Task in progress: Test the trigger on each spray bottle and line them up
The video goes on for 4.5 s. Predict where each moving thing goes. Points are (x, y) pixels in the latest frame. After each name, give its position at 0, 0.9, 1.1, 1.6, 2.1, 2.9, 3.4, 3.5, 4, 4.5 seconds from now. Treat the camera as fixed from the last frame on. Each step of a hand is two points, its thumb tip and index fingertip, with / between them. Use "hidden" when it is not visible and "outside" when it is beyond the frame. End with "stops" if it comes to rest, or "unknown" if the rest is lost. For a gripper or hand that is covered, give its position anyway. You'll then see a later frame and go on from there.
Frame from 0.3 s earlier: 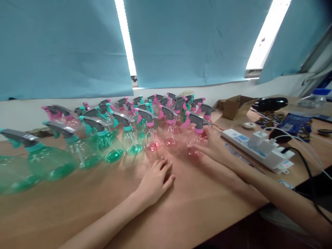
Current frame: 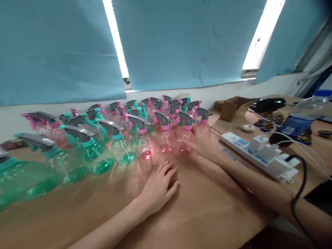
pink spray bottle: (191, 142) (185, 133) stops
pink spray bottle: (203, 124) (203, 124) (203, 124) (203, 129) (212, 129) (158, 182) (132, 201) (140, 195) (148, 178) hidden
left hand: (178, 182)/(177, 170) (178, 182)/(177, 169) (178, 182)/(177, 170) (178, 183)/(178, 170) (178, 185)/(178, 172) (165, 205)/(154, 167) unknown

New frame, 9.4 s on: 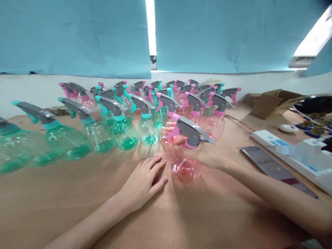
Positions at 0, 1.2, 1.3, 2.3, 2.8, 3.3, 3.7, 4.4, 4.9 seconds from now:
right hand: (180, 146)/(170, 139) (178, 148)/(176, 146) (178, 149)/(175, 146) (181, 150)/(173, 146) (183, 151)/(171, 148) (181, 153)/(164, 147) (181, 151)/(168, 151) (179, 150)/(180, 153) (179, 151)/(180, 152)

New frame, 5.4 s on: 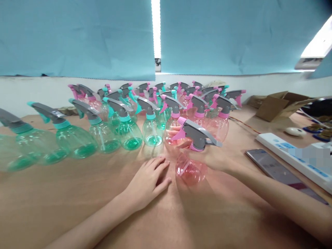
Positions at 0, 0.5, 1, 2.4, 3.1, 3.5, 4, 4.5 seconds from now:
right hand: (183, 150)/(171, 142) (185, 151)/(182, 148) (189, 150)/(188, 149) (183, 149)/(173, 142) (181, 151)/(173, 146) (182, 150)/(172, 144) (186, 148)/(190, 150) (183, 146)/(174, 136)

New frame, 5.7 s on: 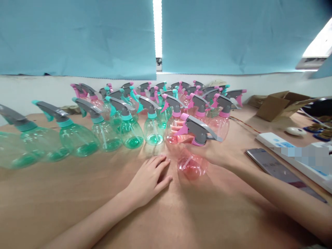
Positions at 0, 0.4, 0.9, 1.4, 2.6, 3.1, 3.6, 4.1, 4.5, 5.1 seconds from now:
pink spray bottle: (195, 152) (194, 152) (194, 152) (195, 155) (193, 157) (191, 155) (195, 159) (261, 127) (244, 120) (240, 120)
left hand: (170, 177)/(172, 162) (170, 177)/(171, 163) (170, 177)/(171, 163) (170, 176)/(171, 163) (171, 175)/(171, 162) (171, 175)/(171, 164) (172, 175)/(173, 164) (209, 174)/(210, 163) (226, 163)/(224, 152) (229, 161)/(228, 150)
right hand: (182, 144)/(174, 129) (184, 143)/(181, 140) (185, 144)/(178, 133) (189, 148)/(192, 151) (182, 150)/(174, 142) (180, 167)/(184, 158) (190, 176)/(196, 153) (254, 138)/(261, 123) (240, 126)/(242, 115) (237, 126)/(238, 111)

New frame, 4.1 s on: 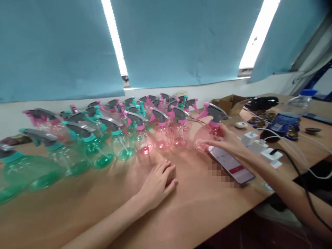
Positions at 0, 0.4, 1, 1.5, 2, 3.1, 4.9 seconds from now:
pink spray bottle: (209, 131) (201, 126) (198, 126) (199, 130) stops
left hand: (175, 180)/(176, 169) (190, 166)/(189, 156) (193, 163)/(192, 153) (162, 186)/(165, 174) outside/(47, 231) outside (156, 204)/(151, 172)
right hand: (203, 141)/(208, 128) (196, 132)/(199, 121) (195, 132)/(195, 118) (181, 166)/(178, 157) (61, 235)/(54, 232) outside unknown

